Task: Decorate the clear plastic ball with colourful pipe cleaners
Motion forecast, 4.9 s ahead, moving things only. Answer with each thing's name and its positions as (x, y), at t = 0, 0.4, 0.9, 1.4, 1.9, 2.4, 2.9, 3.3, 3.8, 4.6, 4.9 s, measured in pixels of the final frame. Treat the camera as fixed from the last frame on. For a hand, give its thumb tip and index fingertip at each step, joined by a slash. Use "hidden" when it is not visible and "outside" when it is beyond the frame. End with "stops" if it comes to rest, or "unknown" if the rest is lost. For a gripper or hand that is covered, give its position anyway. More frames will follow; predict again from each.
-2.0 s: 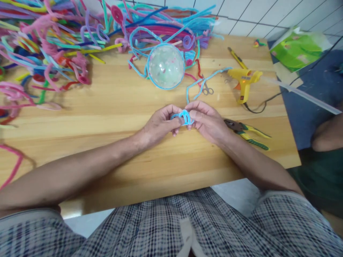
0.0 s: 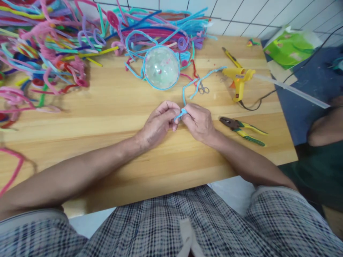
light blue pipe cleaner, crinkled: (182, 114) (180, 112) (180, 113) (185, 109) (179, 115) (185, 106) (180, 109) (176, 115) (179, 110) (174, 138) (175, 136)
left hand: (185, 113)/(178, 112) (184, 106)/(175, 109) (179, 112)/(175, 117) (183, 120)/(177, 116) (187, 118)/(178, 114) (185, 112)/(174, 118) (185, 112)/(179, 116) (179, 122)/(179, 120) (179, 118)/(176, 119) (173, 139)/(147, 149) (165, 134)/(142, 147)
right hand: (182, 112)/(187, 120) (176, 111)/(181, 121) (178, 113)/(179, 118) (189, 102)/(190, 109) (182, 115)/(185, 119) (193, 106)/(191, 108) (186, 113)/(184, 116) (177, 123)/(183, 122) (179, 115)/(181, 118) (178, 139)/(188, 145) (184, 127)/(198, 133)

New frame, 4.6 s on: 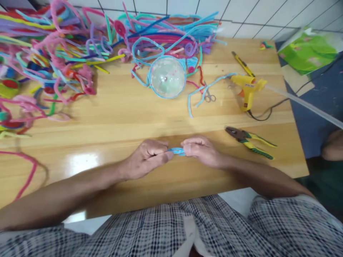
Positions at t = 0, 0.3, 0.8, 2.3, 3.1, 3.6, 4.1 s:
light blue pipe cleaner, crinkled: (178, 151) (179, 151) (182, 124) (219, 130) (220, 109) (221, 82) (223, 49)
clear plastic ball with blue trim: (167, 77) (167, 77) (167, 77) (167, 77) (167, 77) (167, 77) (163, 86)
left hand: (176, 154)/(151, 162) (169, 147)/(146, 159) (161, 133)/(161, 145) (179, 167)/(170, 174) (179, 162)/(179, 165) (178, 163)/(177, 168) (168, 112)/(142, 65)
right hand: (181, 151)/(191, 157) (189, 141)/(203, 145) (208, 104)/(205, 119) (275, 29)/(260, 60) outside/(264, 22) (181, 64)/(188, 57) unknown

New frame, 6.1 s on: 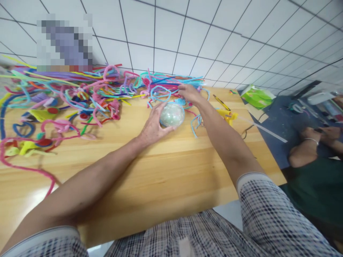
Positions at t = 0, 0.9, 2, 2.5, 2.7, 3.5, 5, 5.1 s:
long light blue pipe cleaner: hidden (206, 72) (190, 79) (189, 79) (190, 79) (189, 79) hidden (226, 18)
left hand: (175, 129)/(168, 103) (174, 126)/(167, 103) (175, 132)/(170, 106) (166, 118)/(165, 106) (163, 112)/(164, 103) (169, 88)/(173, 86) (170, 93)/(172, 87) (170, 93)/(172, 87)

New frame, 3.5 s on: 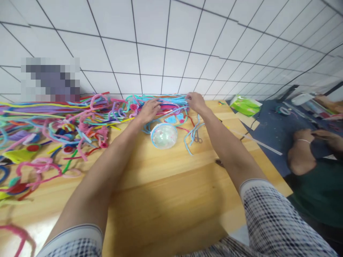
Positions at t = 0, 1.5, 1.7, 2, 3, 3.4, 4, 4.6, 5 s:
long light blue pipe cleaner: (177, 98) hidden (195, 55) (181, 189) stops
long light blue pipe cleaner: hidden hidden hidden hidden (200, 85) (173, 154) (165, 170) (175, 185) (192, 164)
left hand: (159, 107)/(163, 104) (161, 111)/(162, 105) (161, 111)/(162, 105) (161, 111)/(162, 105) (160, 110)/(161, 105) (160, 98)/(160, 100) (152, 93)/(153, 96) (189, 181)/(186, 174) (181, 186)/(175, 190)

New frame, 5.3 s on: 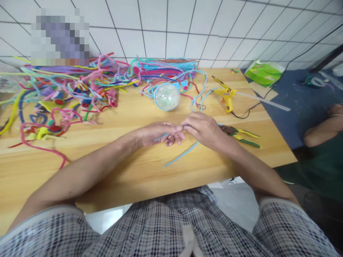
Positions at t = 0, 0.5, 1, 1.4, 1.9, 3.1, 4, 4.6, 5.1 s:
long light blue pipe cleaner: (182, 128) (182, 118) (183, 112) (186, 113) (174, 122) (171, 116) (178, 126) (181, 126) (180, 129)
left hand: (185, 129)/(182, 139) (176, 129)/(172, 130) (175, 127)/(170, 129) (175, 130)/(172, 130) (174, 127)/(171, 129) (167, 113)/(165, 116) (168, 114)/(164, 116) (170, 115)/(165, 119) (170, 117)/(168, 117)
right hand: (184, 125)/(182, 127) (182, 118)/(180, 115) (161, 145)/(161, 144) (193, 117)/(191, 118) (175, 119)/(174, 120) (172, 118)/(167, 116) (166, 119)/(168, 117) (167, 119)/(169, 120) (166, 121)/(171, 124)

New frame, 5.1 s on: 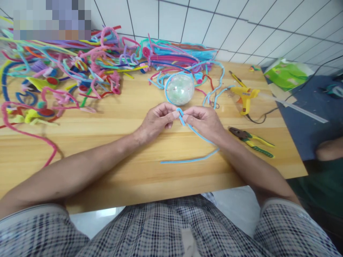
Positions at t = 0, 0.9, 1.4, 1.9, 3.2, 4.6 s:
long light blue pipe cleaner: (192, 128) (194, 130) (186, 115) (186, 116) (183, 124) (183, 118)
left hand: (185, 114)/(179, 113) (184, 116)/(180, 116) (179, 110)/(175, 112) (182, 121)/(178, 119) (189, 124)/(179, 129) (185, 119)/(180, 120)
right hand: (178, 117)/(181, 121) (181, 119)/(181, 123) (185, 118)/(183, 116) (189, 113)/(186, 115) (185, 116)/(182, 118) (185, 114)/(182, 116)

